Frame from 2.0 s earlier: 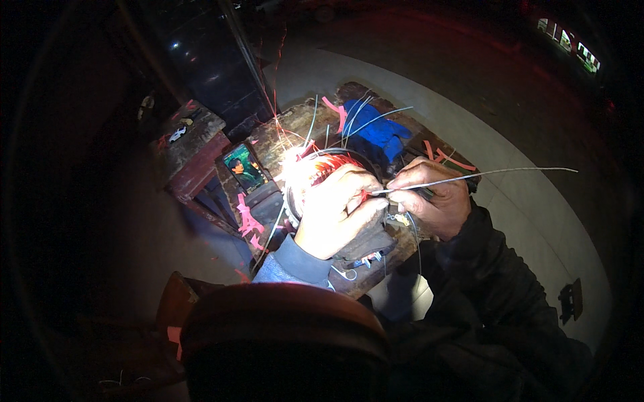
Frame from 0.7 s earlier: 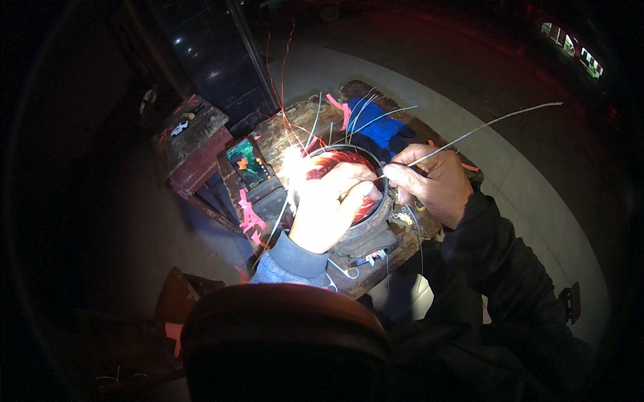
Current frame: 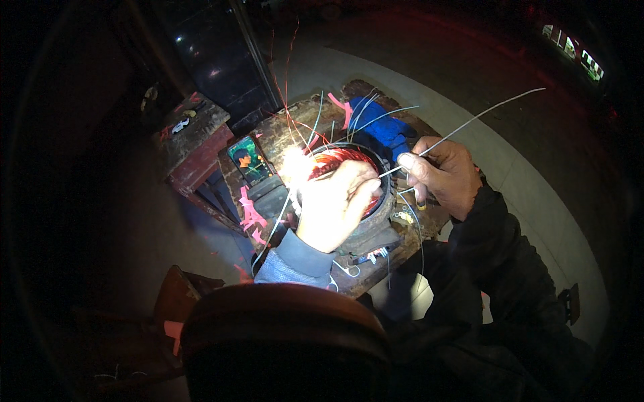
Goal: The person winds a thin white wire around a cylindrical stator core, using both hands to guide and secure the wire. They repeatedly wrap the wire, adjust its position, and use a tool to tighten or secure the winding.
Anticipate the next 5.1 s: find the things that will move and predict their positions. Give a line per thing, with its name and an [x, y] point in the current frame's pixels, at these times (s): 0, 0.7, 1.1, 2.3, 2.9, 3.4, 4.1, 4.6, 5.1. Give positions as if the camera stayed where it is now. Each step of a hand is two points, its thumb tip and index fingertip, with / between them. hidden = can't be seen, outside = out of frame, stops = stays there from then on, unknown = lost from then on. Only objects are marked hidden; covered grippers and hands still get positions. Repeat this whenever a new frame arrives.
thin white wire sleeve: [458, 130] [478, 142] [496, 128] [496, 148] [486, 137] [499, 157] [494, 135] [482, 126] [482, 133]
left hand: [376, 187]/[374, 173] [396, 193]/[398, 186] [395, 187]/[393, 179] [356, 186]/[361, 182] [352, 190]/[360, 179] [343, 190]/[351, 179] [369, 191]/[374, 183] [369, 187]/[374, 181] [369, 186]/[375, 177]
right hand: [404, 160]/[410, 174] [522, 109]/[504, 125] [556, 141]/[526, 122] [411, 164]/[402, 165] [394, 161]/[392, 172] [398, 178]/[390, 172] [405, 168]/[393, 170] [430, 142]/[419, 147] [402, 163]/[389, 166]

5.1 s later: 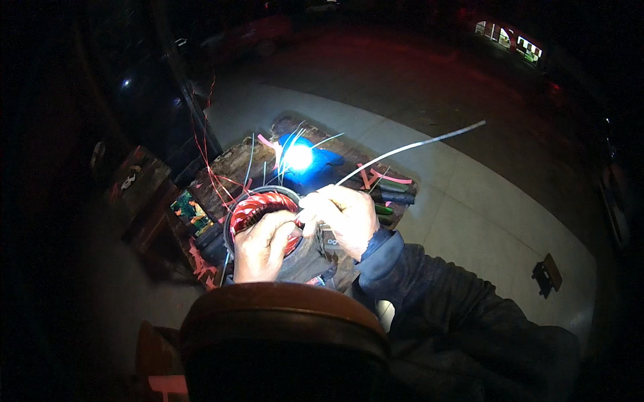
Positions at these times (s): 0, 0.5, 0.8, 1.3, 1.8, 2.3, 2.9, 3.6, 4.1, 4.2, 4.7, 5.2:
thin white wire sleeve: [388, 154] [376, 150] [376, 144] [391, 176] [385, 168] [384, 185] [381, 180] [386, 168] [391, 186] [389, 182] [394, 169] [321, 68]
left hand: [288, 225]/[292, 216] [287, 226]/[291, 223] [287, 226]/[291, 223] [292, 235]/[291, 226] [277, 244]/[282, 228] [276, 241]/[282, 227] [271, 238]/[276, 224] [277, 233]/[282, 225] [280, 224]/[279, 221] [281, 227]/[281, 224] [277, 227]/[277, 224] [328, 107]/[322, 78]
right hand: [313, 200]/[303, 204] [328, 183]/[315, 193] [373, 144]/[357, 147] [305, 221]/[300, 219] [312, 206]/[305, 206] [302, 212]/[301, 220] [314, 206]/[306, 205] [303, 212]/[302, 220] [312, 211]/[304, 206] [311, 210]/[305, 210] [306, 205]/[302, 209] [272, 198]/[269, 192]

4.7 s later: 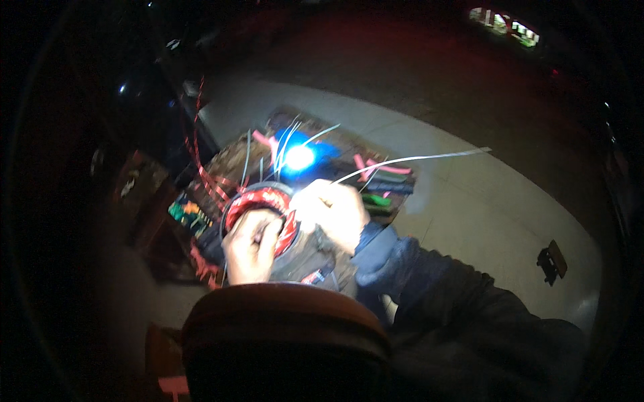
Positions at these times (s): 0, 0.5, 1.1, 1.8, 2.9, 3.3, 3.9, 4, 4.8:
thin white wire sleeve: [387, 162] [302, 63] [220, 79] [239, 115] [225, 131] [246, 147] [249, 154] [259, 158] [258, 178]
left hand: [272, 226]/[272, 223] [306, 105]/[300, 75] [249, 87]/[274, 82] [277, 140]/[297, 133] [247, 158]/[268, 134] [268, 187]/[284, 156] [268, 184]/[289, 170] [276, 188]/[298, 174] [277, 208]/[293, 178]
right hand: [300, 203]/[296, 207] [262, 199]/[261, 193] [275, 158]/[252, 161] [271, 186]/[260, 182] [279, 200]/[267, 198] [282, 203]/[271, 201] [290, 208]/[283, 221] [293, 199]/[285, 215] [293, 212]/[281, 220]

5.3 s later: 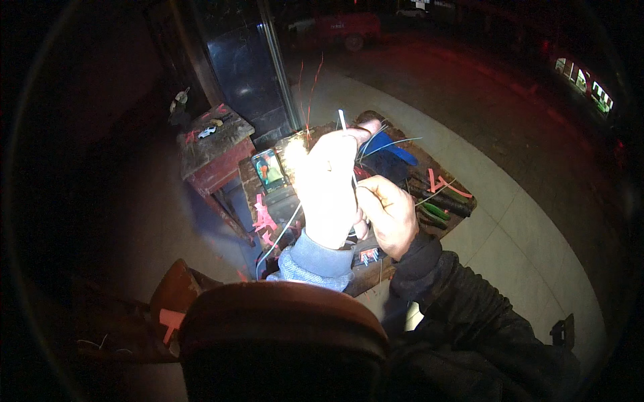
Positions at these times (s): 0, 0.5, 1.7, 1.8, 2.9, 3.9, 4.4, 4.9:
thin white wire sleeve: [348, 151] hidden [335, 158] [338, 159] hidden hidden hidden hidden
left hand: [348, 140]/[359, 133] [356, 144]/[372, 140] [350, 172]/[359, 168] [352, 173]/[360, 168] [352, 172]/[365, 169] [354, 179]/[369, 175] [354, 181]/[362, 178] [354, 191]/[362, 184]
right hand: [361, 188]/[352, 194] [367, 183]/[357, 187] [360, 189]/[353, 189] [361, 188]/[354, 189] [363, 198]/[351, 201] [361, 202]/[353, 209] [367, 200]/[353, 199] [361, 196]/[349, 197]

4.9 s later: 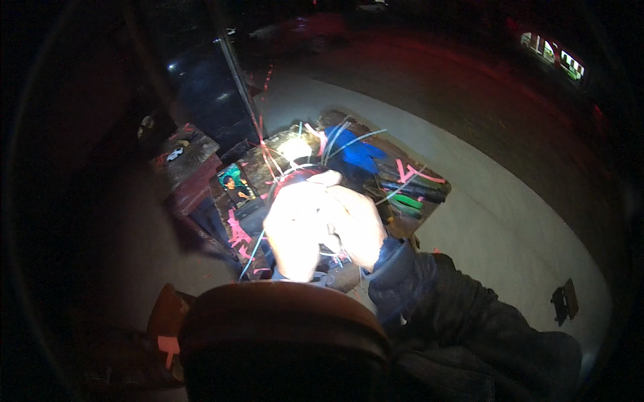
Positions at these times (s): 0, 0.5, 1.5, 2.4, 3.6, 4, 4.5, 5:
thin white wire sleeve: hidden hidden hidden hidden hidden [379, 162] [338, 87] [326, 117]
green-handled pliers: [401, 203] [401, 203] [439, 215] hidden [451, 180] [446, 123] [375, 40] hidden
twisted copper lead wire: hidden hidden hidden hidden hidden [390, 153] [354, 50] hidden
left hand: [311, 196]/[319, 188] [304, 189]/[316, 183] [368, 196]/[373, 198] [368, 208]/[374, 203] [378, 222]/[380, 221] [361, 179]/[368, 171] [316, 108]/[326, 111] [317, 136]/[323, 139]
right hand: [321, 199]/[309, 202] [424, 183]/[425, 182] [441, 210]/[444, 197] [427, 152]/[430, 145] [459, 162]/[459, 148] [472, 131]/[463, 114] [461, 154]/[453, 139] [458, 161]/[453, 147]

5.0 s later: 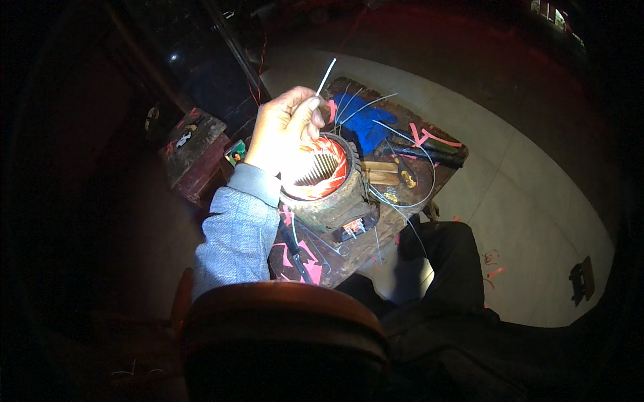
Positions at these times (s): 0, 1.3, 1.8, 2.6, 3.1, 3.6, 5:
thin white wire sleeve: [324, 80] [343, 145] [337, 159] [335, 275] [373, 192] hidden [364, 186]
green-handled pliers: hidden [462, 42] [486, 75] [427, 168] [425, 172] stops
twisted copper lead wire: hidden [410, 78] [422, 108] [442, 179] [449, 217] hidden hidden
left hand: [318, 102]/[325, 104] [295, 193]/[290, 182] [304, 185]/[303, 179] [298, 219]/[306, 203] [284, 187]/[294, 170] [299, 197]/[304, 189] [302, 195]/[301, 184]
right hand: [474, 121]/[468, 106] [489, 54]/[491, 42] [515, 78]/[516, 63] [436, 182]/[442, 170] [401, 182]/[400, 185] [324, 206]/[312, 203] [460, 224]/[455, 226]

